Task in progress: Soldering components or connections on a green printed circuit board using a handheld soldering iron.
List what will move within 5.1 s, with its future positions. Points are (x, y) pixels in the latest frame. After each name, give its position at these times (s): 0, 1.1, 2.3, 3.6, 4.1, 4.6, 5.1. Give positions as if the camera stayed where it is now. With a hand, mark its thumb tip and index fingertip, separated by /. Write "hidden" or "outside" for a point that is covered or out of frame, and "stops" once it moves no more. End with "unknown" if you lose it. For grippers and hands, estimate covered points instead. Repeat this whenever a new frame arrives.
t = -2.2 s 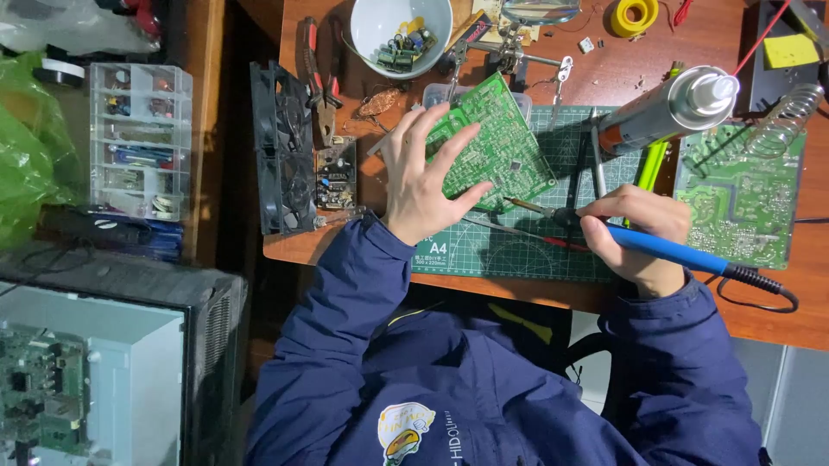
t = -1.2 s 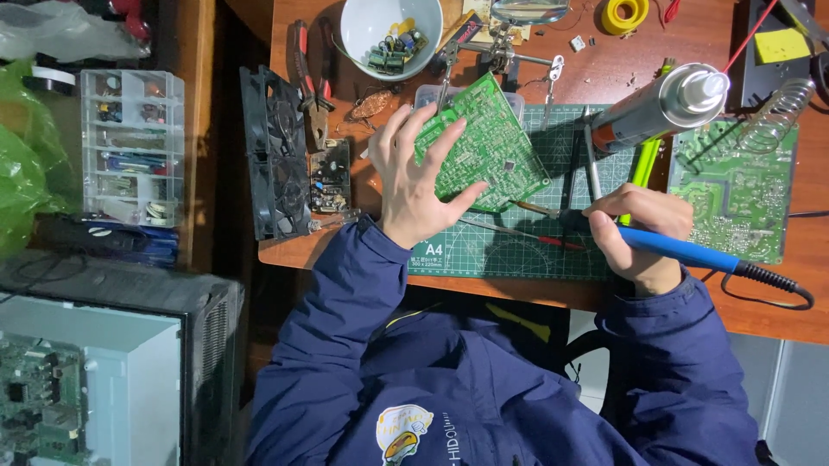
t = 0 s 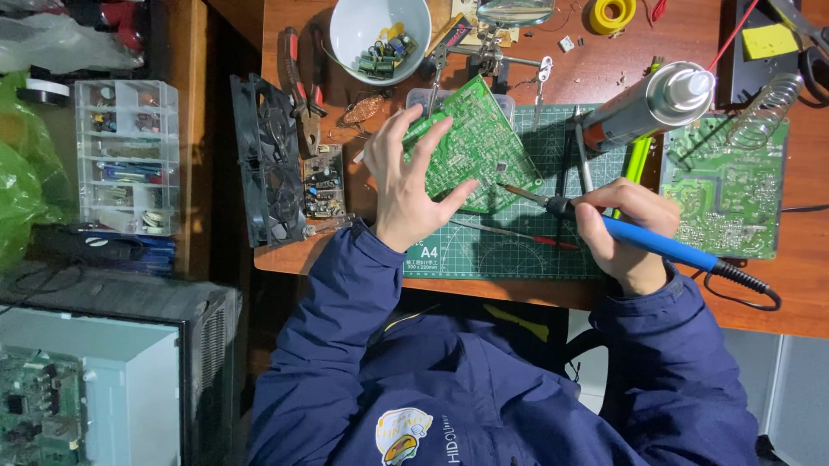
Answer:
left hand: (476, 178)/(446, 124) (483, 215)/(470, 128) (481, 213)/(469, 128) (483, 215)/(472, 132) (483, 214)/(472, 131) (482, 212)/(476, 134) (480, 213)/(476, 137)

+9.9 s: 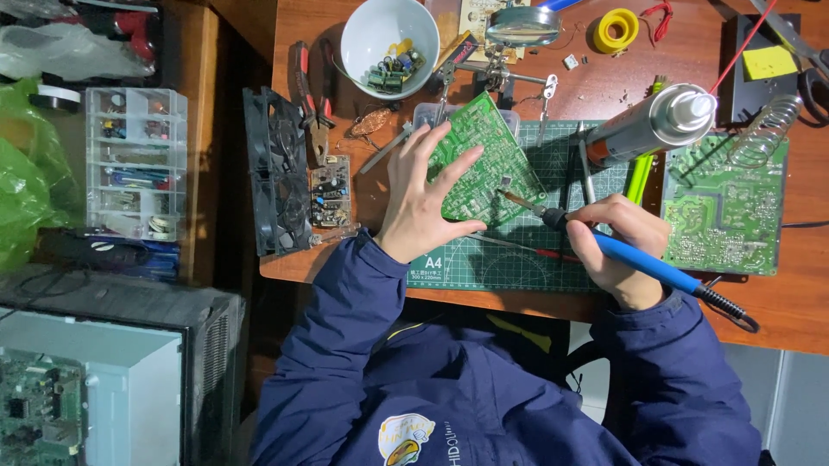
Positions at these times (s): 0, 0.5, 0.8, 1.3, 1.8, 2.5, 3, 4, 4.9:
right hand: (573, 218)/(572, 221) (578, 217)/(572, 222) (581, 219)/(574, 222) (578, 220)/(573, 221) (562, 221)/(560, 217) (558, 226)/(556, 223) (558, 225)/(554, 222) (556, 228)/(553, 229) (562, 230)/(558, 235)

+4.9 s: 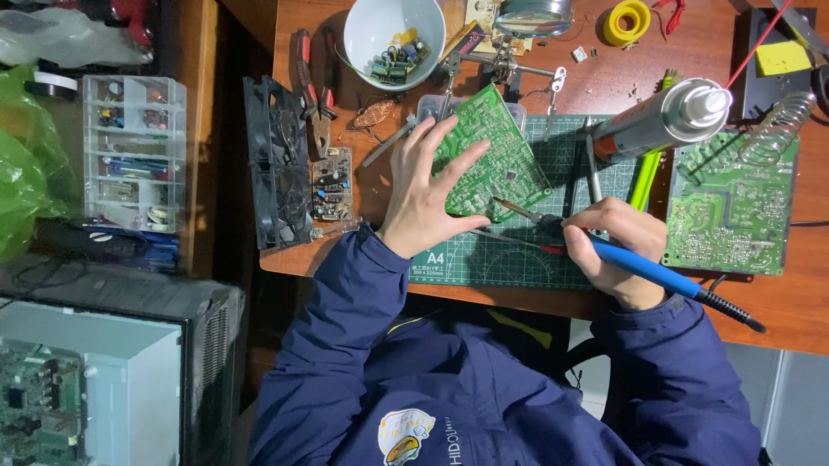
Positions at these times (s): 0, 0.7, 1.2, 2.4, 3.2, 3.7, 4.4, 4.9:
blue soldering iron: (623, 259) (623, 259) (621, 261) (610, 269) (597, 274) (591, 277) stops
right hand: (567, 227)/(564, 232) (565, 227)/(562, 233) (566, 229)/(561, 232) (562, 230)/(565, 240) (549, 236)/(547, 243) (545, 240)/(545, 246) (543, 248)/(544, 249) (547, 247)/(548, 252)

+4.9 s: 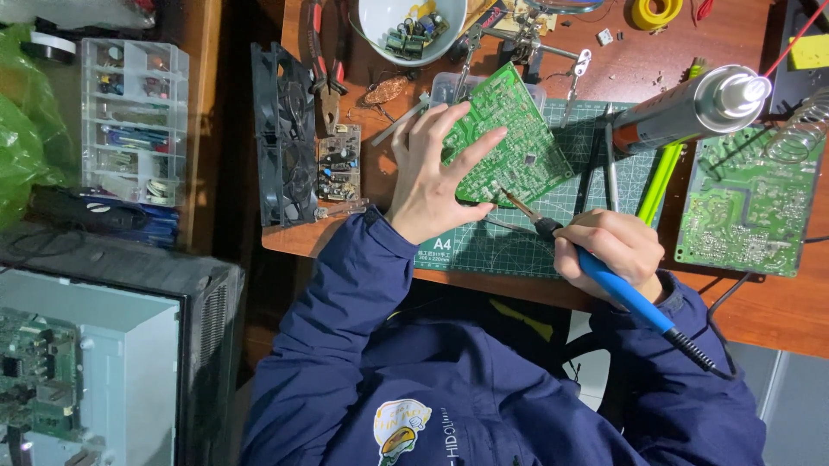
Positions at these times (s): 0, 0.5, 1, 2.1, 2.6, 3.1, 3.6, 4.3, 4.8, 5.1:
blue soldering iron: (605, 276) (605, 274) (603, 274) (605, 273) (607, 266) (620, 267) (660, 270) (647, 277) (628, 266) (623, 264)
right hand: (561, 238)/(561, 243) (560, 240)/(559, 243) (560, 240)/(559, 242) (561, 239)/(561, 238) (562, 233)/(559, 234) (576, 228)/(568, 232) (607, 228)/(601, 238) (599, 231)/(599, 240) (587, 229)/(575, 226) (579, 221)/(570, 225)

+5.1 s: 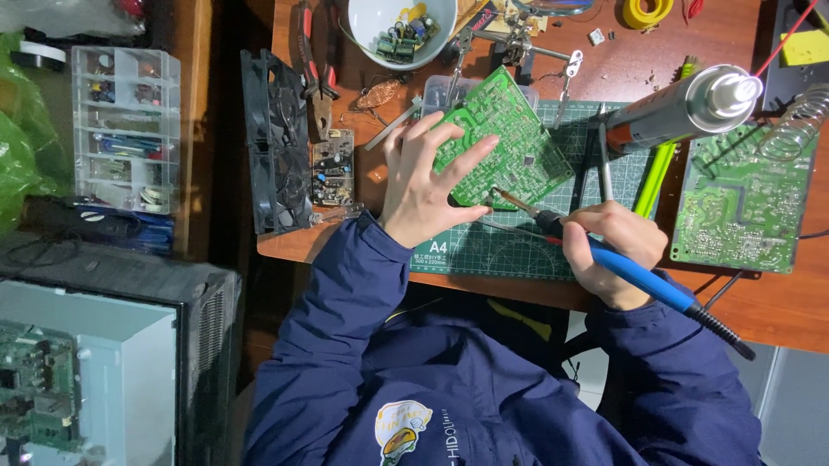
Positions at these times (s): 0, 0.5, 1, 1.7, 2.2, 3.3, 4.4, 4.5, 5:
left hand: (484, 202)/(496, 143) (485, 203)/(496, 143) (487, 201)/(497, 142) (484, 204)/(498, 142) (473, 207)/(490, 140) (455, 182)/(477, 127) (453, 181)/(473, 129) (453, 181)/(472, 127) (435, 163)/(446, 122)
right hand: (573, 223)/(564, 226) (571, 229)/(563, 235) (564, 234)/(558, 240) (578, 230)/(571, 239) (560, 238)/(555, 246) (557, 231)/(555, 241) (552, 233)/(549, 245) (553, 230)/(550, 243) (557, 228)/(551, 240)

